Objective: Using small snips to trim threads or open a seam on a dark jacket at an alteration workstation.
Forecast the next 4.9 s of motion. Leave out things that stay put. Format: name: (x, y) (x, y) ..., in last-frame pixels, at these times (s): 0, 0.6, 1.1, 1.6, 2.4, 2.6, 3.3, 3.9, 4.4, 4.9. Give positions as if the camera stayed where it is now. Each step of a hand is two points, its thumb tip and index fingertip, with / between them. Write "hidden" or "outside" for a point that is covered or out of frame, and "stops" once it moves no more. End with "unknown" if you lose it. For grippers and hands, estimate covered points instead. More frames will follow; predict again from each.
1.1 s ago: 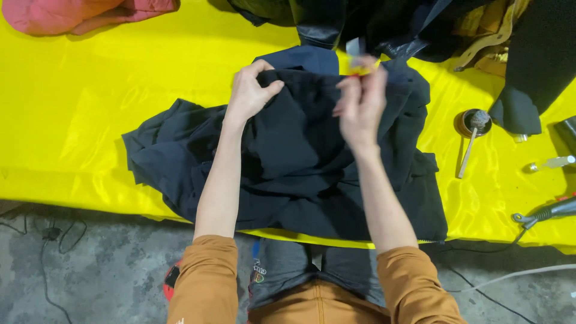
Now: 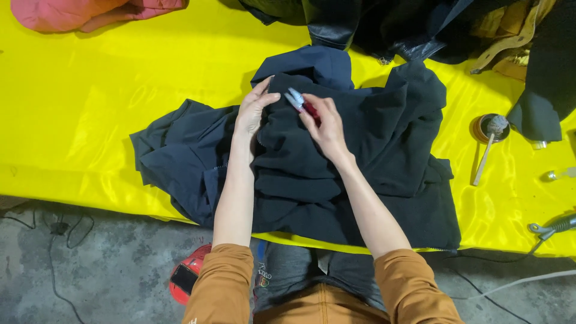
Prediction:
red-handled thread snips: (303, 105) (310, 105) (306, 104) (313, 98) (324, 91) (302, 103) (320, 94) (324, 92) (328, 92) (331, 92)
left hand: (282, 97)/(276, 78) (270, 97)/(265, 85) (265, 98)/(264, 85) (268, 101)/(269, 84) (291, 113)/(292, 80) (295, 113)/(296, 87) (291, 109)/(294, 96) (286, 104)/(290, 94) (282, 101)/(286, 91) (263, 95)/(267, 85)
right hand: (299, 113)/(304, 95) (306, 111)/(310, 93) (304, 112)/(308, 93) (312, 106)/(315, 88) (322, 99)/(329, 81) (302, 112)/(306, 92) (318, 102)/(324, 84) (321, 99)/(328, 81) (327, 98)/(331, 83) (327, 98)/(335, 84)

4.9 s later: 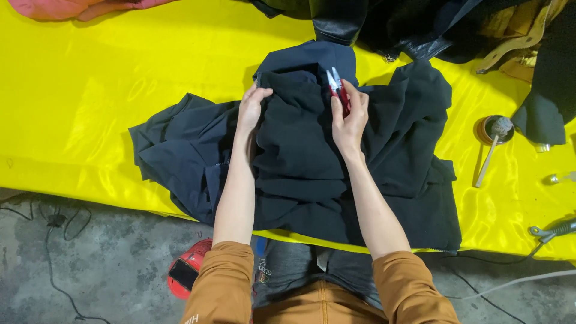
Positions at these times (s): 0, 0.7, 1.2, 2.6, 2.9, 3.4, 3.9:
red-handled thread snips: (338, 89) (310, 104) (305, 105) (316, 100) (326, 96) (336, 93) (322, 96)
left hand: (268, 91)/(272, 80) (282, 87)/(282, 82) (278, 87)/(277, 79) (274, 85)/(278, 78) (274, 87)/(274, 81) (297, 97)/(287, 88) (292, 95)/(291, 97)
right hand: (334, 96)/(343, 81) (306, 113)/(311, 94) (302, 114)/(307, 95) (315, 108)/(321, 91) (324, 103)/(328, 89) (332, 99)/(341, 84) (319, 105)/(326, 88)

